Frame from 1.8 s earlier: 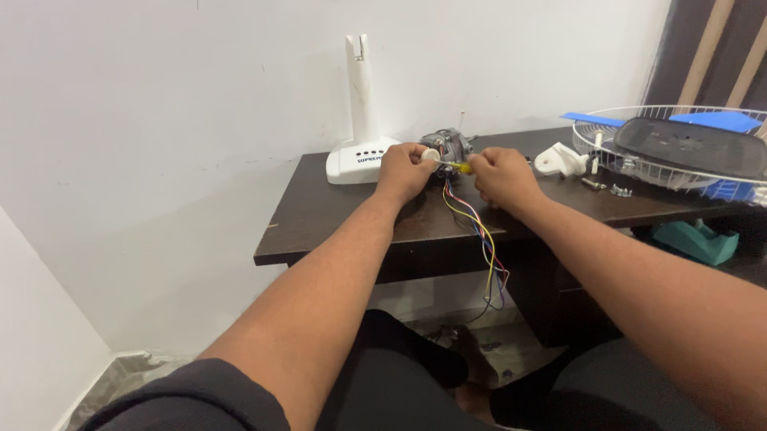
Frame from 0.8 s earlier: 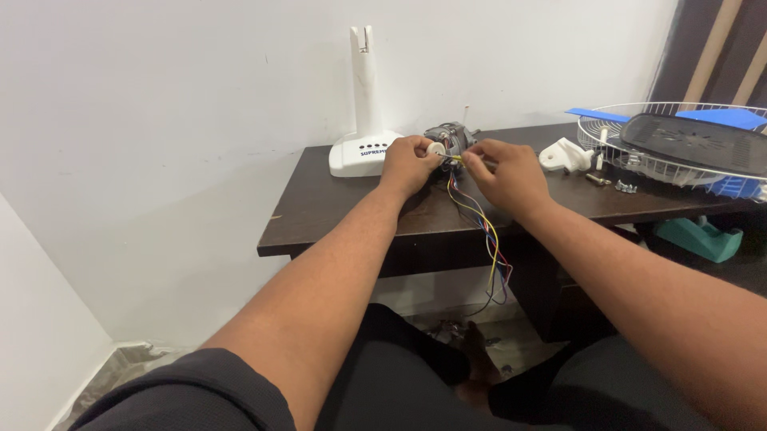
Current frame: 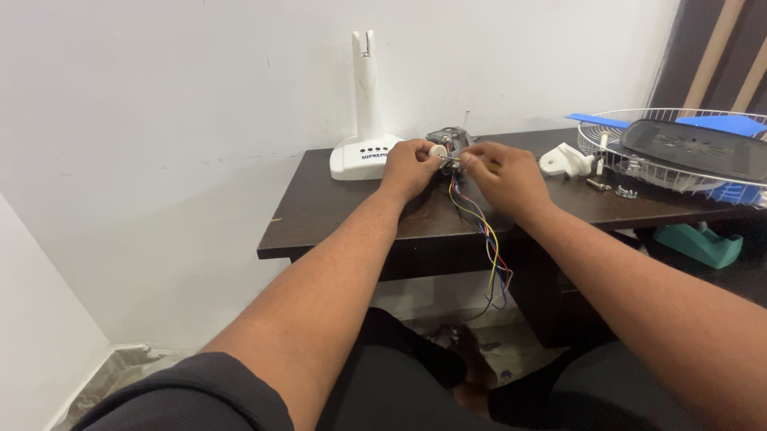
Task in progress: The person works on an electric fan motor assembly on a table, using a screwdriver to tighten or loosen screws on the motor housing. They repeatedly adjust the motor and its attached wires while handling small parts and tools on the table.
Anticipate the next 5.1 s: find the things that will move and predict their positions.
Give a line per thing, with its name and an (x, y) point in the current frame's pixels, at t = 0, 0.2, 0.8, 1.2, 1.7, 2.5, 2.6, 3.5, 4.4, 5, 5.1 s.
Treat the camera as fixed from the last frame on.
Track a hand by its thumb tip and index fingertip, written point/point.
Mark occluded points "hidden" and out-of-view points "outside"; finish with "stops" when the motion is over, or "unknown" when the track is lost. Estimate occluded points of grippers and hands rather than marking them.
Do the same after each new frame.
yellow-handled screwdriver: (465, 160) (469, 162) (482, 174) hidden hidden hidden hidden hidden hidden hidden hidden
left hand: (440, 159)/(439, 153) (441, 160)/(438, 154) (443, 161)/(440, 154) (448, 164)/(443, 157) (448, 163)/(447, 154) (447, 167)/(448, 154) (446, 166)/(450, 153) (446, 156)/(425, 144) (448, 158)/(435, 150) stops
right hand: (464, 156)/(464, 152) (468, 158)/(473, 163) (475, 178)/(476, 170) (464, 162)/(475, 164) (458, 147)/(462, 147) (455, 161)/(462, 156) stops

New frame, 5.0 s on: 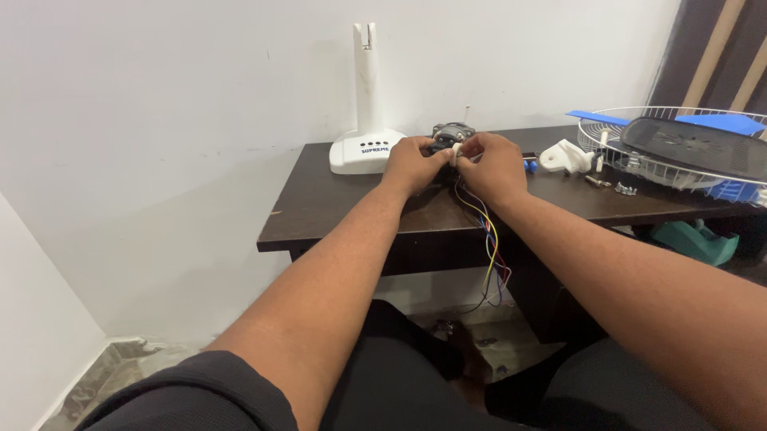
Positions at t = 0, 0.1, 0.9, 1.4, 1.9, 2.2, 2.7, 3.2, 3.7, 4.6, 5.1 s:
left hand: (451, 153)/(440, 148) (450, 154)/(439, 148) (452, 155)/(430, 136) (455, 155)/(435, 140) (456, 155)/(436, 141) (455, 156)/(438, 141) (458, 153)/(437, 143) (461, 165)/(440, 145) (457, 161)/(434, 141) stops
right hand: (459, 157)/(465, 153) (459, 156)/(465, 153) (467, 155)/(472, 149) (464, 155)/(470, 154) (463, 156)/(468, 155) (460, 155)/(472, 157) (473, 146)/(483, 147) (497, 137)/(497, 135) (650, 190)/(659, 189) (651, 198)/(649, 199) (647, 203)/(643, 197)

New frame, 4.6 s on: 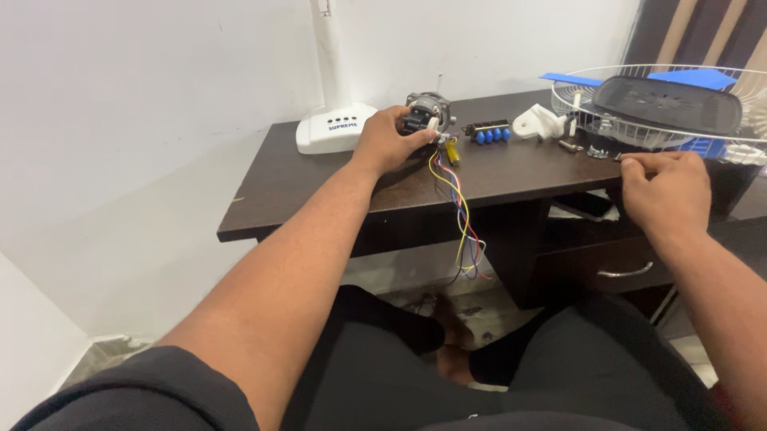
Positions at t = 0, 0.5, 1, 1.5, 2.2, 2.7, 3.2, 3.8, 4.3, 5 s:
left hand: (432, 138)/(407, 113) (434, 137)/(407, 110) (433, 137)/(407, 112) (432, 135)/(408, 114) (434, 135)/(406, 113) (432, 135)/(408, 114) (433, 135)/(407, 113) (432, 136)/(408, 114) (431, 135)/(407, 115) (418, 123)/(406, 120)
right hand: (628, 161)/(626, 163) (624, 166)/(621, 160) (623, 167)/(615, 162) (622, 163)/(625, 154) (619, 158)/(619, 141) (623, 148)/(622, 143) (586, 159)/(596, 148) (589, 164)/(586, 161) (589, 168)/(580, 163) (444, 154)/(461, 139)

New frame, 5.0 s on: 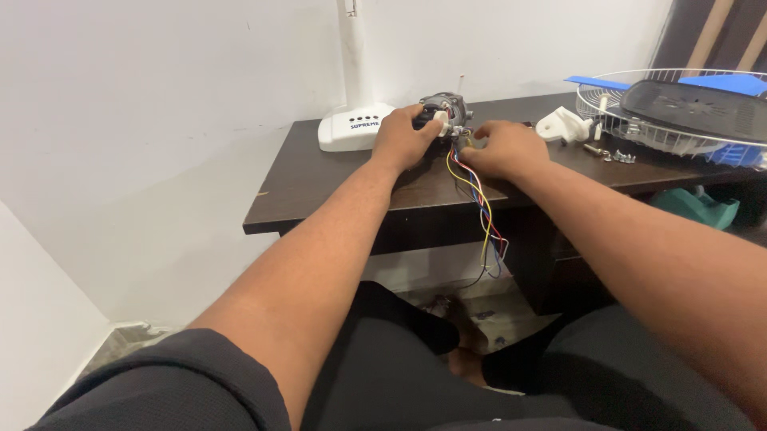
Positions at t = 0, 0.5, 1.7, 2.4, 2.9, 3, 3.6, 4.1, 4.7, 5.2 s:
yellow-handled screwdriver: (467, 144) (490, 126) (470, 129) stops
left hand: (440, 123)/(427, 120) (426, 116)/(415, 106) (431, 126)/(409, 107) (433, 122)/(427, 101) (429, 124)/(390, 108) (432, 126)/(409, 119) (432, 126)/(417, 118) stops
right hand: (464, 154)/(481, 140) (505, 120)/(503, 140) (479, 123)/(480, 136) (480, 121)/(482, 139) (475, 123)/(477, 138) (475, 122)/(476, 137) (470, 128)/(477, 126) (468, 131)/(470, 125) (471, 127)/(472, 136) (467, 136)/(471, 131)

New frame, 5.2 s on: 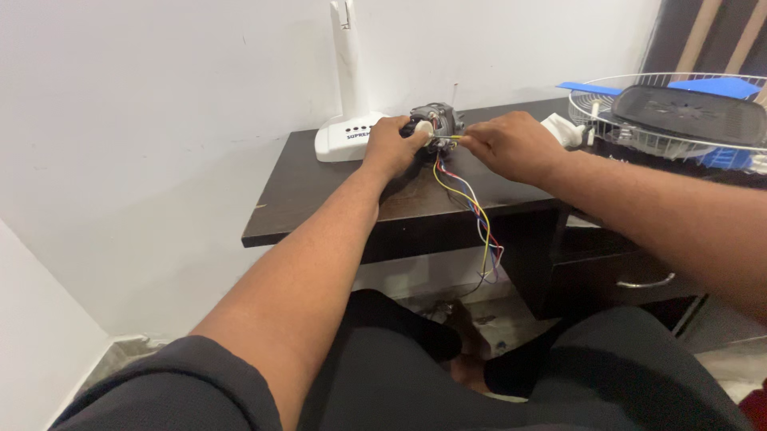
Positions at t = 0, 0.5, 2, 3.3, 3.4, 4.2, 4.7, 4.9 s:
left hand: (430, 133)/(415, 126) (431, 134)/(405, 123) (433, 133)/(421, 137) (431, 133)/(413, 131) (431, 133)/(414, 132) (432, 134)/(404, 134) (430, 132)/(412, 150) (429, 133)/(411, 149)

